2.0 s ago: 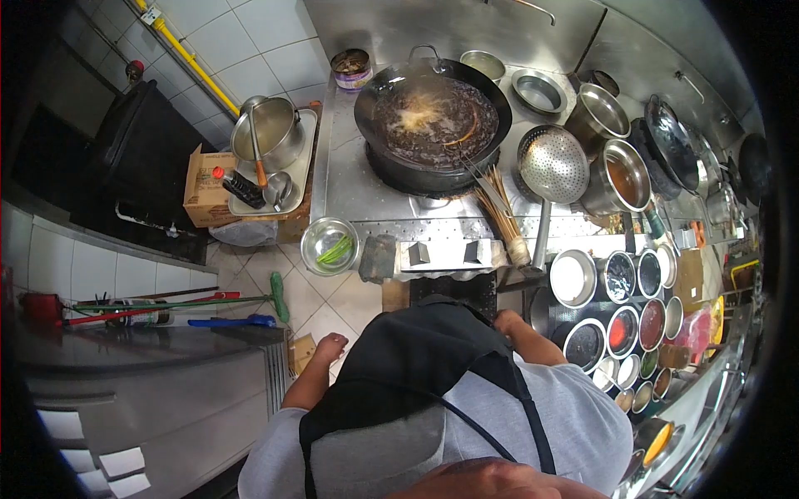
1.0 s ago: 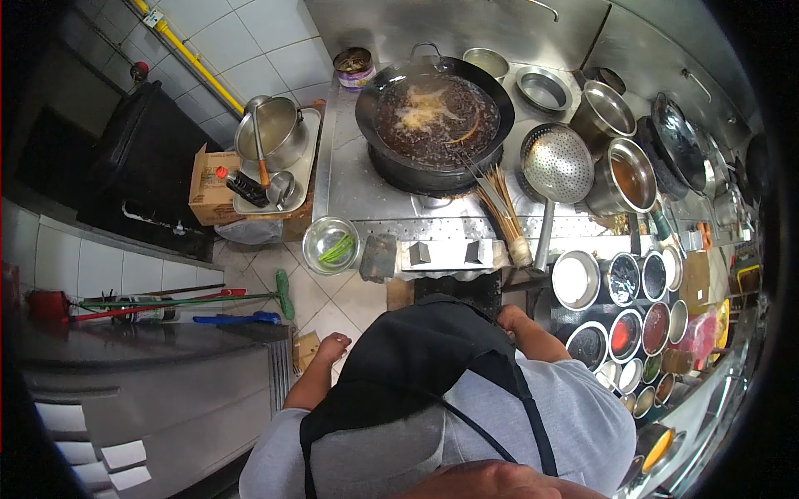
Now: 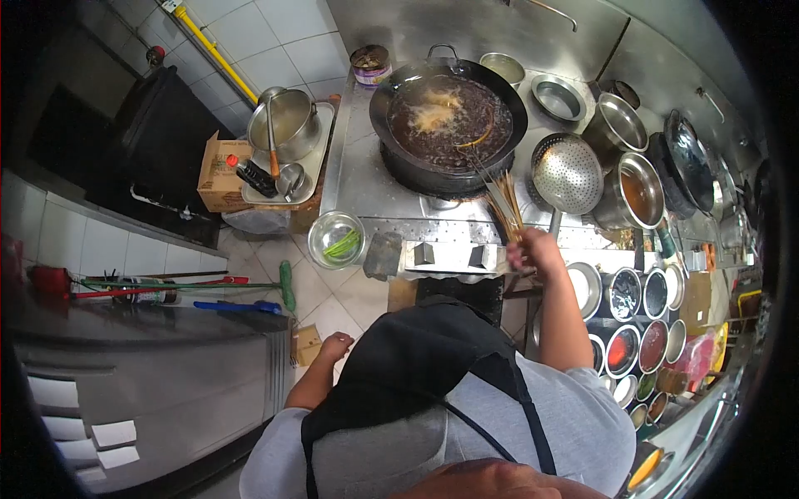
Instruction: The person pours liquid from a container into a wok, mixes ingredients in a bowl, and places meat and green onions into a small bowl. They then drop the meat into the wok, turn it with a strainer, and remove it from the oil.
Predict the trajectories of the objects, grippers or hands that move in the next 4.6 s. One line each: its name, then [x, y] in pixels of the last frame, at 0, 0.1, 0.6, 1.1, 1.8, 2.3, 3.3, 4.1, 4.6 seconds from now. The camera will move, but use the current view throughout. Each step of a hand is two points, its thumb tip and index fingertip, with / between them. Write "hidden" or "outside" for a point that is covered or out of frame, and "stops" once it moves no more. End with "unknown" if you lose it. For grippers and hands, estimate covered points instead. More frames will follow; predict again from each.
wire mesh strainer: [457, 121] [457, 121] [435, 116] [456, 122] [477, 92] [455, 124] [473, 98] [449, 126] [439, 118]
piece of fried meat: hidden hidden [430, 91] [448, 97] [441, 118] [447, 113] [447, 113] [436, 133] [420, 125]
piece of fried meat: hidden hidden [412, 117] [433, 123] [418, 109] [403, 116] [403, 116] [403, 116] [416, 105]
right hand: [523, 230]/[516, 236] [525, 208]/[514, 211] [481, 193]/[475, 196] [501, 210]/[494, 211] [519, 193]/[517, 186] [522, 190]/[526, 195] [536, 188]/[533, 187] [528, 186]/[531, 191] [512, 198]/[513, 203]

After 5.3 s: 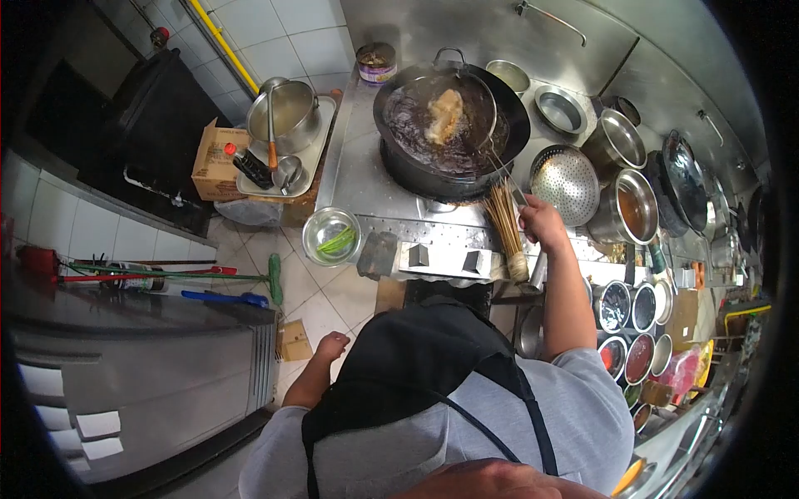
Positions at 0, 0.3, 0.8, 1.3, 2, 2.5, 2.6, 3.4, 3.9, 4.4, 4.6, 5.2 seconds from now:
wire mesh strainer: [459, 115] [447, 108] [461, 84] [507, 75] [514, 87] [486, 115] [500, 114] [500, 117] [435, 105] [503, 80] [519, 77] [563, 107]
piece of fried meat: [439, 127] [460, 153] stops
piece of fried meat: [448, 104] [424, 125] stops
left hand: [349, 339]/[345, 338] [347, 340]/[343, 340] [342, 363]/[340, 358] [345, 344]/[341, 344] [349, 340]/[345, 339] [346, 346]/[342, 346] [345, 345]/[340, 345] [350, 329]/[347, 327] [347, 338]/[344, 337] [346, 343]/[342, 342] [349, 337]/[345, 336] [353, 334]/[348, 332]
right hand: [522, 207]/[516, 204] [542, 194]/[539, 176] [559, 195]/[559, 177] [579, 193]/[581, 181] [593, 204]/[596, 191] [583, 240]/[579, 226] [594, 248]/[587, 236] [578, 277]/[578, 261] [529, 220]/[530, 204] [558, 185]/[556, 178] [576, 186]/[578, 173] [581, 240]/[581, 230]

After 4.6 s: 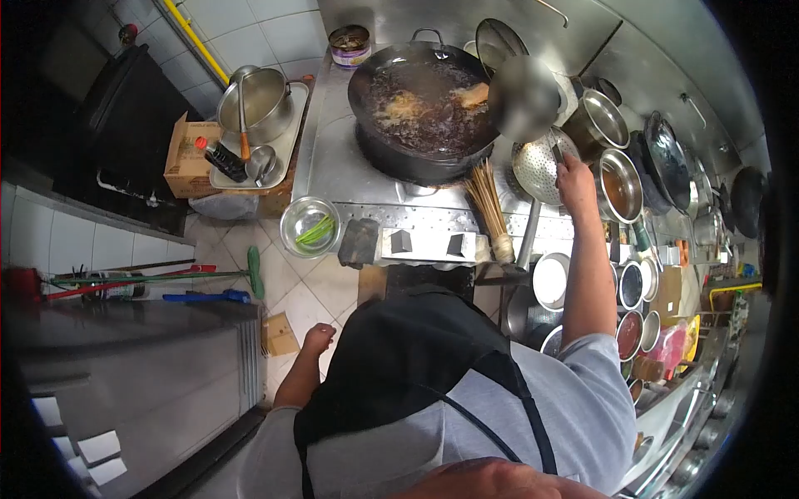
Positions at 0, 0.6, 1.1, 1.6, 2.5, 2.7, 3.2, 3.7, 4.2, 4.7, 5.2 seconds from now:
wire mesh strainer: [503, 56] [549, 87] [561, 94] [482, 79] [476, 88] [475, 87] [480, 82] [453, 87] [439, 89] [476, 72] [435, 112]
piece of fried meat: [472, 95] [472, 95] [472, 95] [472, 95] [449, 103] [432, 104] [432, 104] hidden hidden hidden hidden
right hand: [563, 166]/[565, 153] [569, 221]/[568, 211] [575, 230]/[579, 220] [561, 178]/[560, 168] [556, 177]/[549, 179] [562, 185]/[556, 187] [562, 188]/[555, 181] [529, 183]/[522, 181] [535, 197]/[527, 192] [545, 182]/[541, 178] [523, 183]/[526, 190]

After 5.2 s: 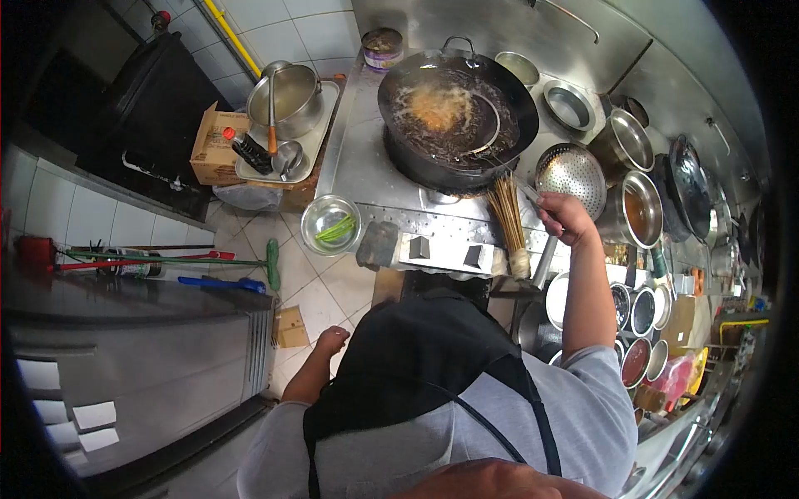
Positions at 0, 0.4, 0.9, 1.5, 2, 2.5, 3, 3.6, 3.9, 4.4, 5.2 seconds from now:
wire mesh strainer: [462, 122] [447, 115] [474, 118] [470, 123] [470, 123] [470, 123] [456, 113] [466, 104] [472, 110] [458, 116] [462, 113]
piece of fried meat: hidden [444, 104] [465, 112] hidden hidden hidden hidden hidden hidden hidden hidden
piece of fried meat: hidden [422, 93] [452, 97] hidden hidden hidden hidden hidden hidden hidden hidden
left hand: [349, 333]/[344, 333] [348, 328]/[344, 328] [348, 326]/[344, 325] [348, 325]/[343, 324] [344, 320]/[339, 319] [332, 321]/[328, 320] [335, 327]/[331, 325] [336, 325]/[333, 323] [334, 336]/[331, 328] [339, 327]/[335, 324] [339, 331]/[334, 327]
right hand: [543, 200]/[546, 207] [523, 208]/[523, 213] [544, 226]/[539, 217] [518, 258]/[506, 273] [488, 347]/[491, 344] [526, 250]/[513, 256] [504, 199]/[499, 182] [539, 182]/[527, 158] [541, 189]/[533, 172] [495, 196]/[488, 198] [479, 334]/[480, 336]

